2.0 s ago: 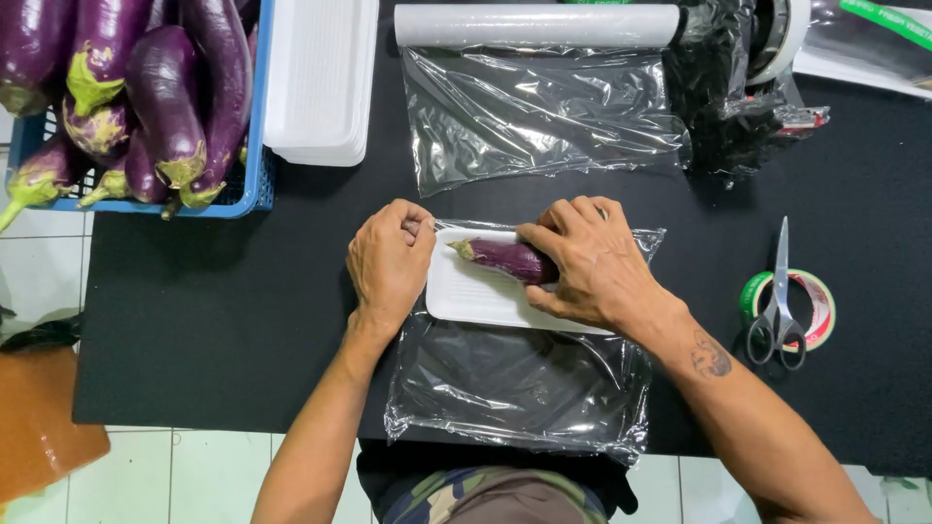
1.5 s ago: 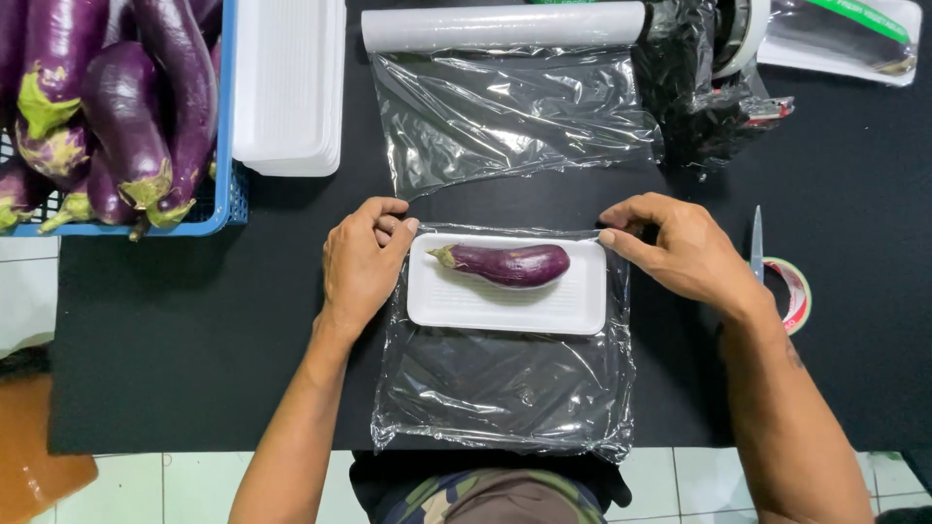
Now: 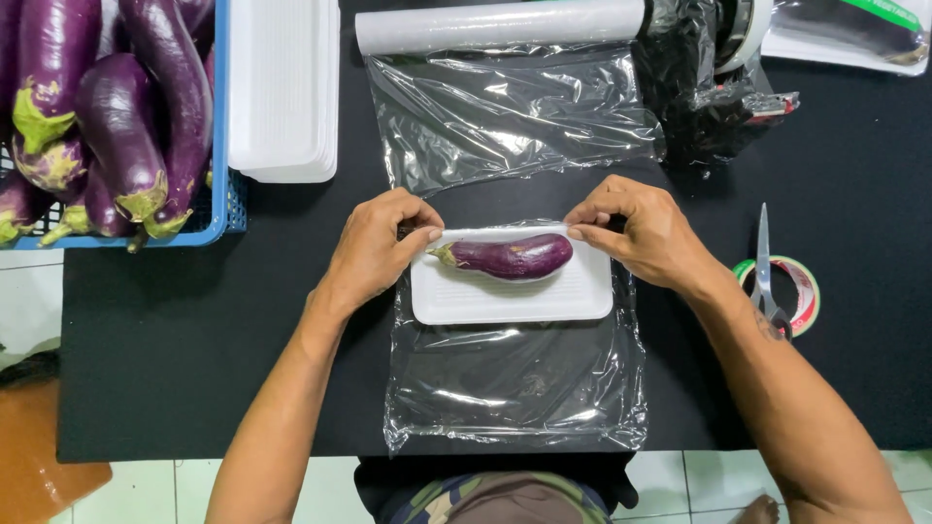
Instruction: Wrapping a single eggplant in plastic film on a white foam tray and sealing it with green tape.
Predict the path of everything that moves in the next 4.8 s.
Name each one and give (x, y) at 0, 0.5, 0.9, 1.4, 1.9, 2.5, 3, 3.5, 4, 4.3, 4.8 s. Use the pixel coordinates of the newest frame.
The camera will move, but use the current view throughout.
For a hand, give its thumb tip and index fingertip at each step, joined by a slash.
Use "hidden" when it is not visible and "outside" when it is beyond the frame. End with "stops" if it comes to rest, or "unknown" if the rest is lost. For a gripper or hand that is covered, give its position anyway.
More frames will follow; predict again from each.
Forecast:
small purple eggplant: (507, 259) (505, 262) (508, 261) (508, 260) (507, 266) (509, 270) (508, 270) (508, 273) (508, 289) (506, 264) (503, 269)
left hand: (435, 232)/(439, 227) (428, 231)/(432, 241) (430, 235)/(422, 250) (410, 262)/(421, 255) (412, 250)/(426, 242) (474, 241)/(466, 238) (472, 247)/(462, 243) (451, 245)/(458, 234) (435, 249)/(437, 239) stops
right hand: (574, 232)/(568, 220) (583, 229)/(582, 238) (586, 230)/(583, 241) (585, 292)/(601, 273) (544, 213)/(536, 219) (510, 243)/(507, 244) (549, 254)/(550, 250) (569, 291)/(535, 239) (529, 303)/(524, 268) (540, 286)/(530, 248) (530, 289)/(525, 250)

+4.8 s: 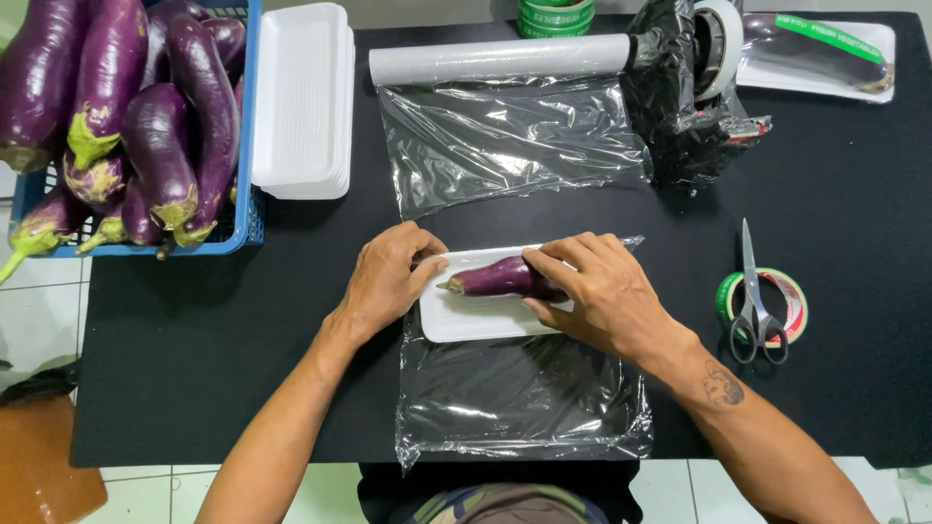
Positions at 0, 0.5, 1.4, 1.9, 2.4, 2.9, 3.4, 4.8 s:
small purple eggplant: (507, 278) (506, 265) (522, 267) stops
cut sheet of clear plastic film: (521, 351) (517, 345) (529, 342) (530, 336) (526, 334) (526, 331) (527, 331) (520, 269)
left hand: (442, 262)/(442, 254) (447, 250)/(447, 241) (420, 259)/(417, 245) (407, 250)/(416, 253) (410, 243)/(411, 237) (405, 245)/(406, 241) (396, 266)/(391, 253) (392, 226)/(402, 221)
right hand: (532, 297)/(527, 259) (525, 287)/(519, 243) (667, 246)/(649, 223) (640, 230)/(645, 245) (641, 226)/(643, 238) (637, 223)/(641, 234) (682, 251)/(676, 249) (632, 210)/(626, 216)

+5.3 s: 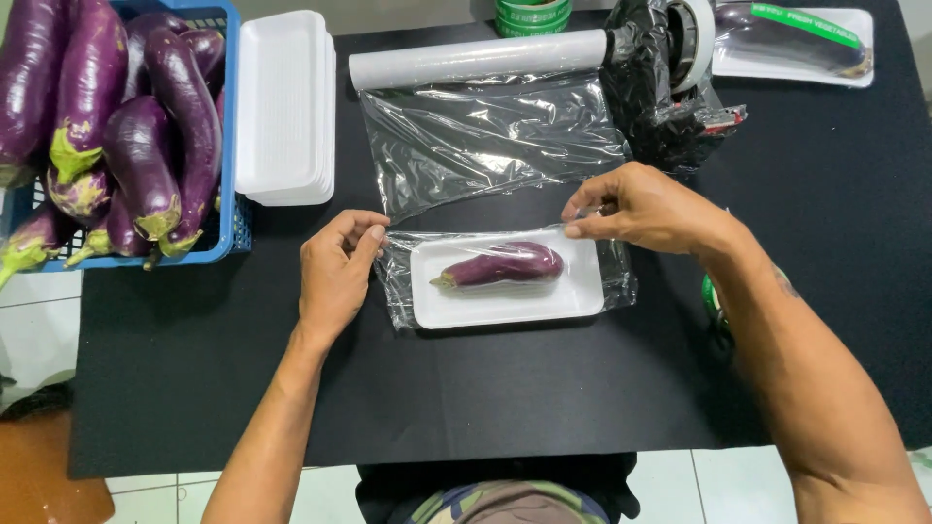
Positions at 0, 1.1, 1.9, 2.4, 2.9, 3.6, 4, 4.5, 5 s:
small purple eggplant: (501, 265) (501, 265) (501, 265) (503, 264) (501, 265) (507, 255) (525, 308) (525, 337) (522, 336)
white foam tray: (507, 279) (507, 279) (507, 279) (510, 278) (506, 282) (509, 267) (516, 291) (514, 309) (511, 310)
cut sheet of clear plastic film: (507, 272) (511, 267) (512, 270) (512, 271) (510, 277) (511, 265) (518, 299) (517, 315) (514, 314)
left hand: (375, 229)/(387, 222) (519, 230)/(510, 229) (457, 231)/(448, 235) (454, 234)/(441, 240) (454, 232)/(448, 239) (456, 218)/(444, 229) (463, 296)/(434, 307) (467, 328)/(435, 341) (464, 334)/(435, 338)
right hand: (570, 231)/(565, 219) (536, 248)/(538, 240) (547, 232)/(559, 234) (545, 227)/(553, 232) (545, 236)/(547, 240) (564, 219)/(568, 225) (587, 317)/(598, 293) (588, 341)/(605, 322) (588, 333)/(603, 318)

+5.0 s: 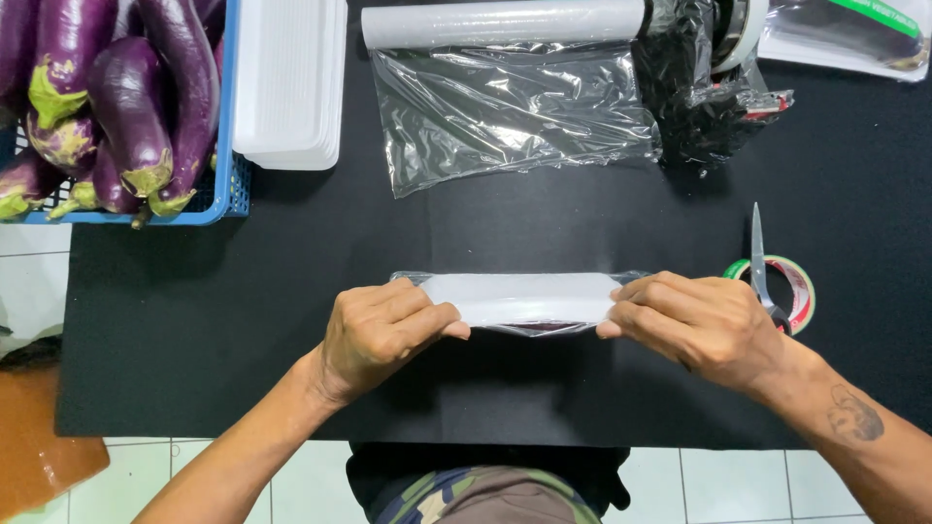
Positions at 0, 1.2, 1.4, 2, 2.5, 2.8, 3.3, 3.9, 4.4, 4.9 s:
small purple eggplant: (533, 327) (534, 316) (534, 310) (535, 293) (532, 295) (523, 296) (526, 302) (529, 305) (542, 313) (544, 313)
white foam tray: (521, 298) (531, 289) (530, 286) (533, 271) (530, 273) (523, 278) (522, 279) (528, 282) (529, 288) (538, 289)
cut sheet of clear plastic film: (523, 303) (531, 294) (531, 292) (536, 279) (533, 282) (525, 284) (523, 287) (528, 290) (532, 295) (540, 298)
left hand: (469, 321)/(438, 323) (469, 287)/(450, 281) (471, 273)/(454, 273) (506, 269)/(507, 257) (506, 269)/(508, 263) (512, 274)/(507, 272) (516, 274)/(506, 282) (526, 278)/(514, 283) (532, 291)/(519, 290) (530, 289)/(517, 289)
right hand: (601, 328)/(618, 313) (587, 289)/(605, 289) (586, 277)/(607, 279) (588, 252)/(608, 265) (576, 234)/(560, 244) (535, 312)/(526, 278) (530, 287)/(534, 287) (542, 304)/(544, 299) (534, 291)/(545, 303) (588, 311)/(591, 301)

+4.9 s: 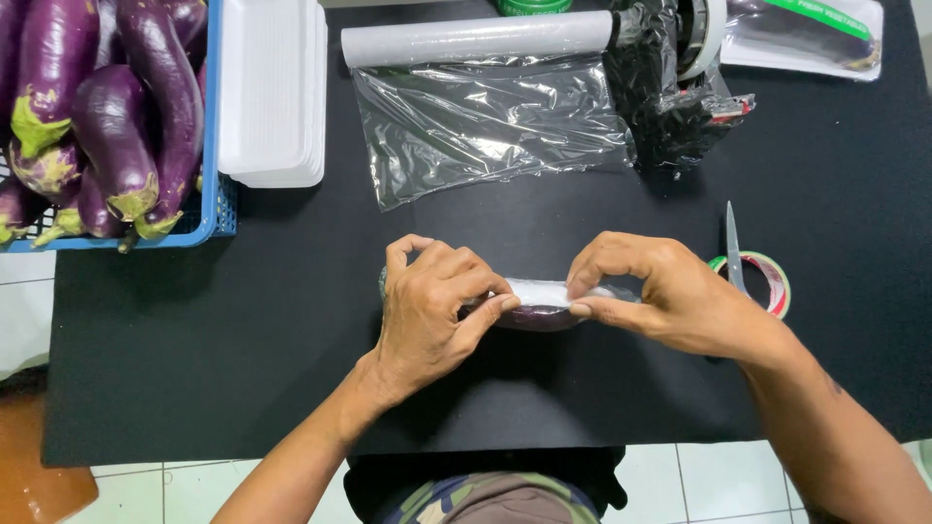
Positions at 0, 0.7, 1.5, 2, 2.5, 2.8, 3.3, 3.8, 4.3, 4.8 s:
small purple eggplant: (530, 317) (521, 315) (524, 315) (532, 322) (532, 320) (529, 319) (530, 320) (536, 308) (532, 296) (532, 298)
white foam tray: (523, 294) (520, 291) (519, 291) (520, 295) (522, 296) (520, 295) (524, 292) (526, 284) (523, 274) (533, 276)
cut sheet of clear plastic film: (526, 303) (520, 300) (521, 299) (521, 304) (524, 304) (522, 304) (525, 303) (530, 293) stops
left hand: (516, 294)/(503, 295) (514, 294)/(503, 295) (516, 296)/(503, 298) (515, 292)/(500, 302) (512, 291)/(498, 301) (509, 295)/(494, 297) (513, 305)/(482, 288) (525, 293)/(519, 276) (507, 274)/(511, 258) (508, 286)/(528, 271)
right hand: (572, 313)/(575, 303) (534, 310)/(539, 307) (535, 313)/(557, 317) (534, 305)/(559, 314) (534, 297)/(559, 306) (533, 299)/(558, 308) (538, 302)/(560, 304) (534, 287)/(550, 285) (581, 214)/(551, 220) (572, 279)/(546, 267)

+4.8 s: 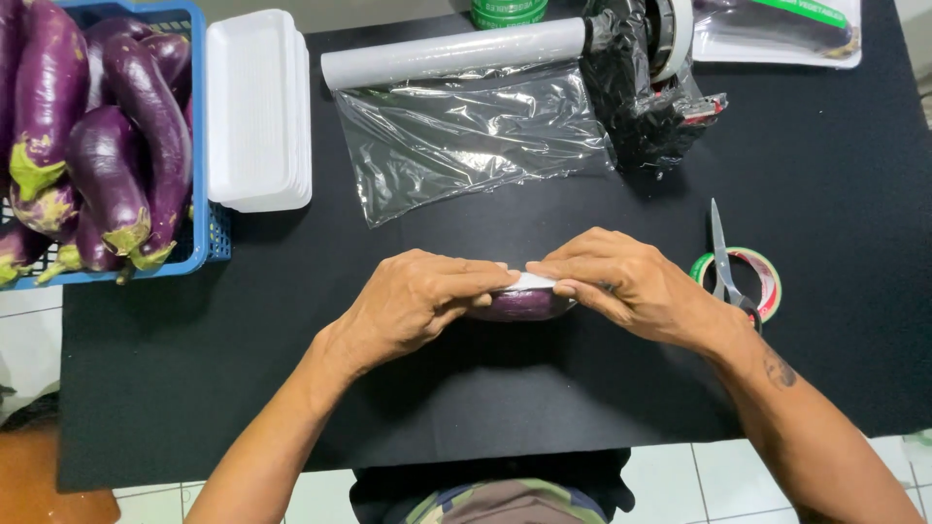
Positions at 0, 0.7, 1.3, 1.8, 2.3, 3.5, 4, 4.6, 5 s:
small purple eggplant: (515, 306) (490, 342) (461, 303) (466, 298) (464, 310) (473, 313) (472, 311) (471, 315) (463, 311)
white foam tray: (515, 284) (494, 355) (480, 297) (484, 288) (487, 301) (491, 304) (490, 302) (492, 305) (485, 301)
cut sheet of clear plastic film: (515, 294) (492, 354) (481, 292) (481, 274) (485, 283) (488, 292) stops
left hand: (491, 296)/(511, 279) (463, 285)/(502, 272) (425, 232)/(525, 259) (431, 238)/(540, 257) (434, 249)/(543, 268) (444, 254)/(548, 280) (442, 250)/(547, 277) (439, 250)/(553, 278) (426, 251)/(543, 273)
right hand: (553, 285)/(528, 274) (518, 275)/(504, 292) (521, 195)/(517, 158) (520, 162)/(535, 180) (545, 136)/(542, 149) (514, 217)/(532, 218) (496, 215)/(527, 219) (500, 195)/(520, 209) (543, 229)/(543, 201)

